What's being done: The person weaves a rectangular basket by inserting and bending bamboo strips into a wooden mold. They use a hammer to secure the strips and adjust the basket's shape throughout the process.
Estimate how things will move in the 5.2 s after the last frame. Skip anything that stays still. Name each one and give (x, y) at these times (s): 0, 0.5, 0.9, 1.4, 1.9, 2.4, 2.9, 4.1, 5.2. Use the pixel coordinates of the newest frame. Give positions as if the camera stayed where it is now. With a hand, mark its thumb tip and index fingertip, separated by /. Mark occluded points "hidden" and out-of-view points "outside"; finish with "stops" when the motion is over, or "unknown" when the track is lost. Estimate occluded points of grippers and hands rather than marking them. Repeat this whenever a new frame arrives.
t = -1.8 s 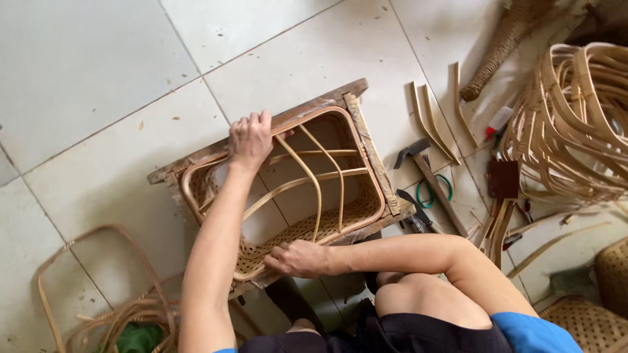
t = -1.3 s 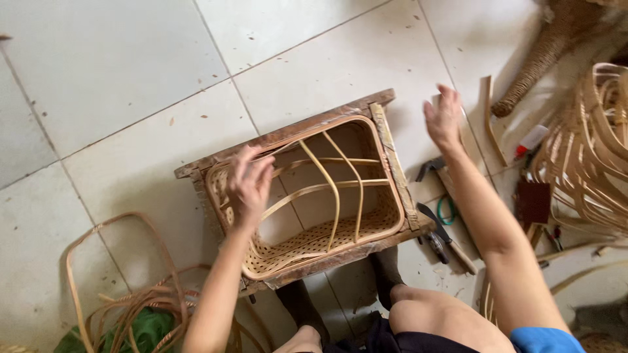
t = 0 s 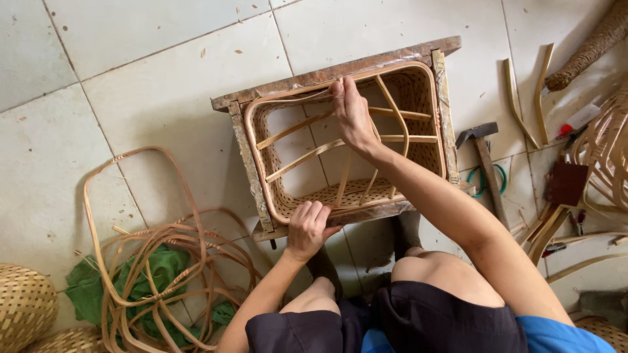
bent bamboo strip: (348, 162) (350, 164) (354, 158) (351, 159) (349, 148) (348, 142) stops
bent bamboo strip: (515, 108) (515, 108) (515, 108) (515, 108) (515, 108) (515, 108) (508, 101) (388, 180) (329, 159)
left hand: (344, 226)/(327, 210) (341, 230)/(328, 211) (310, 99)/(311, 85) (307, 95)/(306, 91) (283, 105)/(282, 97) (282, 100)/(280, 96) (327, 236)/(314, 214) (336, 210)/(323, 196) (341, 226)/(322, 208)
right hand: (337, 83)/(333, 94) (325, 98)/(329, 105) (335, 107)/(337, 104) (327, 112)/(330, 107) (315, 99)/(308, 76) (301, 94)/(294, 77) (509, 128)/(525, 119) (346, 206)/(339, 194) (307, 86)/(306, 95)

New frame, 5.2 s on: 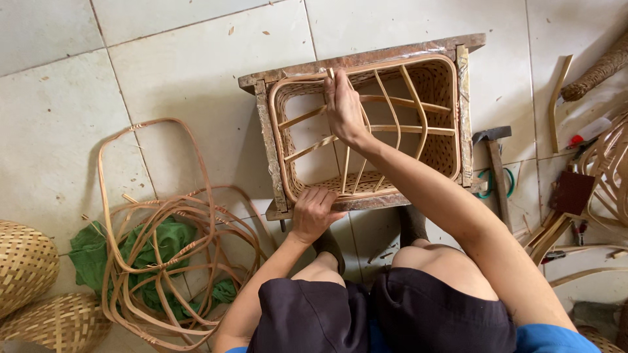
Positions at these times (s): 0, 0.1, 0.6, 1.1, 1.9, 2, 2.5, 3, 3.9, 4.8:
hammer with wooden handle: (496, 165) (496, 165) (496, 165) (496, 165) (496, 165) (496, 165) (496, 165) (499, 153) (281, 90) (314, 73)
bent bamboo strip: (347, 147) (348, 149) (348, 149) (354, 154) (353, 153) (353, 154) (349, 133) stops
left hand: (350, 215)/(332, 196) (350, 215)/(332, 197) (351, 216)/(334, 198) (352, 216)/(335, 197) (315, 82)/(312, 76) (314, 81)/(311, 76) (277, 113)/(272, 95) (277, 164)/(258, 149) (288, 152)/(265, 136) (298, 187)/(273, 161)
right hand: (331, 74)/(328, 84) (333, 77)/(331, 86) (329, 78)/(327, 87) (335, 89)/(337, 94) (334, 102)/(335, 99) (332, 102)/(334, 99) (437, 88)/(415, 87) (493, 165)/(505, 158) (334, 103)/(314, 76) (361, 98)/(344, 73)

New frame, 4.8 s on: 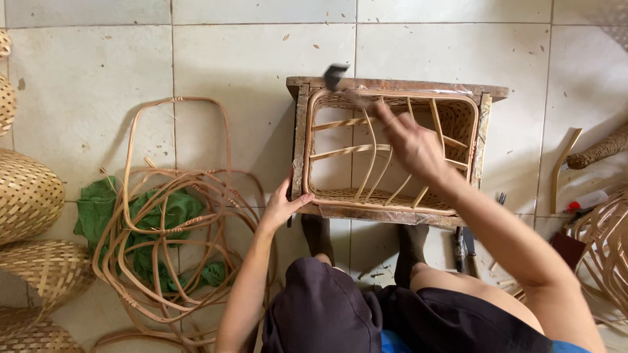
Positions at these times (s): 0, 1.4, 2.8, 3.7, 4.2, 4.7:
wooden mold with woven basket: (391, 152) (388, 152) (380, 160) (371, 149) (376, 145) (381, 146)
hammer with wooden handle: (358, 98) (341, 212) (489, 124) (478, 249) (395, 229) (340, 190)
left hand: (312, 196)/(294, 167) (278, 179)/(287, 173) (301, 196)/(288, 180) (297, 187)/(283, 172) (277, 168)/(283, 175) (289, 174)/(284, 168)
right hand: (390, 130)/(382, 104) (382, 223)/(358, 204) (492, 157)/(501, 133) (471, 300)/(479, 263) (429, 256)/(413, 225) (388, 194)/(367, 177)

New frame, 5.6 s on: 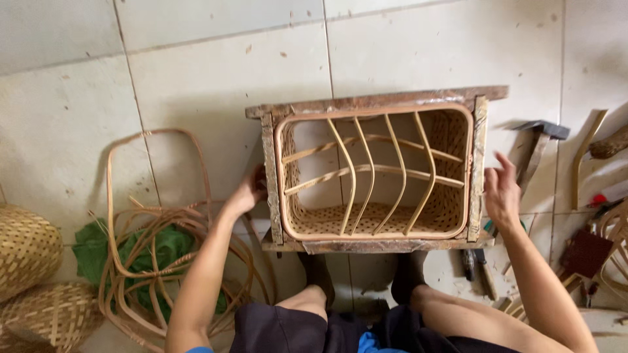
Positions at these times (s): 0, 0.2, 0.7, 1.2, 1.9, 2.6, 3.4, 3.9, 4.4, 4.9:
wooden mold with woven basket: (373, 175) (374, 176) (390, 122) (369, 155) (368, 163) stops
hammer with wooden handle: (535, 157) (535, 157) (535, 157) (535, 157) (525, 148) (535, 200) (526, 117) (412, 154) (345, 152) (371, 167)
short bamboo stick: hidden hidden hidden hidden hidden (299, 299) (275, 117) (282, 113) (291, 113) (315, 114)
left hand: (266, 191)/(269, 165) (266, 185)/(267, 155) (255, 168)/(252, 155) (261, 170)/(256, 162) (221, 235)/(214, 227) (305, 306)/(300, 302) (290, 129)/(286, 120) (296, 121)/(293, 118) (297, 114)/(298, 113) (320, 113)/(323, 108)
right hand: (492, 175)/(498, 162) (467, 168)/(465, 155) (547, 159)/(554, 137) (477, 175)/(480, 157) (507, 173)/(529, 151) (525, 164)/(530, 165) (513, 156)/(505, 151) (423, 186)/(424, 174) (360, 169)/(361, 152) (377, 182)/(383, 164)

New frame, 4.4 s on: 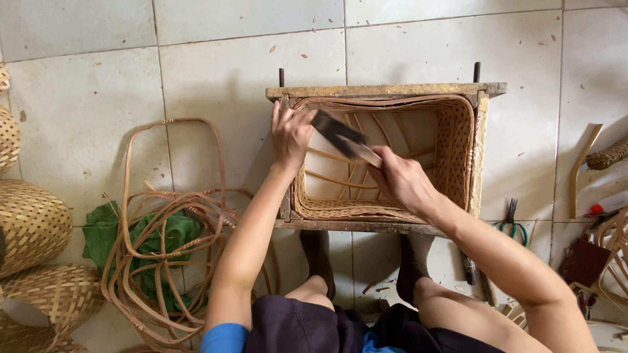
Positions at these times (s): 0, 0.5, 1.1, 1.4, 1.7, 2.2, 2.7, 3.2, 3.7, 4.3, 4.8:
hammer with wooden handle: (359, 149) (379, 163) (409, 157) (417, 167) (383, 181) (359, 188) (355, 206) (379, 191) (397, 222) (427, 242) (542, 175)
short bamboo stick: (307, 116) (330, 116) (362, 119) (304, 136) (300, 159) (308, 166) (304, 190) (333, 213) hidden hidden (189, 274)
left hand: (313, 117)/(314, 116) (335, 116)/(339, 111) (369, 121)/(369, 121) (315, 137)/(313, 141) (304, 157)/(300, 155) (311, 164)/(309, 158) (303, 194)/(306, 184) (337, 213)/(333, 209) (339, 213)/(345, 208) (376, 217)/(381, 212) (212, 244)/(209, 240)
right hand: (372, 166)/(373, 151) (388, 178)/(394, 161) (413, 177)/(419, 169) (416, 196)/(418, 185) (390, 207)/(392, 193) (374, 212)/(376, 191) (373, 232)/(372, 210) (393, 229)/(394, 212) (413, 256)/(410, 234) (452, 277)/(449, 254) (524, 206)/(540, 197)

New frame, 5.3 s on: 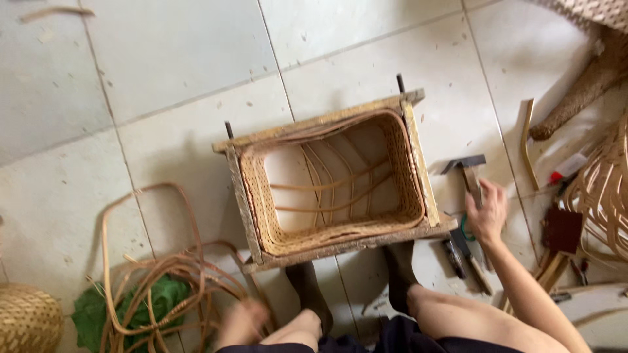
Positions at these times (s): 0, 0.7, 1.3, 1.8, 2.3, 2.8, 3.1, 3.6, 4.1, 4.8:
wooden mold with woven basket: (332, 184) (330, 194) (331, 195) (330, 195) (333, 191) (358, 189) (361, 186) (354, 181) (351, 186) (319, 164)
hammer with wooden handle: (472, 183) (496, 203) stops
left hand: (265, 303)/(261, 296) (242, 215)/(245, 208) (242, 192)/(248, 188) (236, 197)/(245, 193) (228, 190)/(240, 182) (251, 225)/(243, 190) (266, 235)/(252, 187) (235, 243)/(225, 221) (217, 258)/(215, 243) (222, 215)/(225, 203)
right hand: (467, 196)/(479, 182) (417, 172)/(422, 153) (414, 162)/(414, 151) (412, 165)/(413, 149) (412, 164)/(412, 157) (436, 168)/(431, 157) (444, 170)/(438, 162) (454, 189)/(453, 179) (476, 175)/(476, 166) (425, 170)/(420, 144)

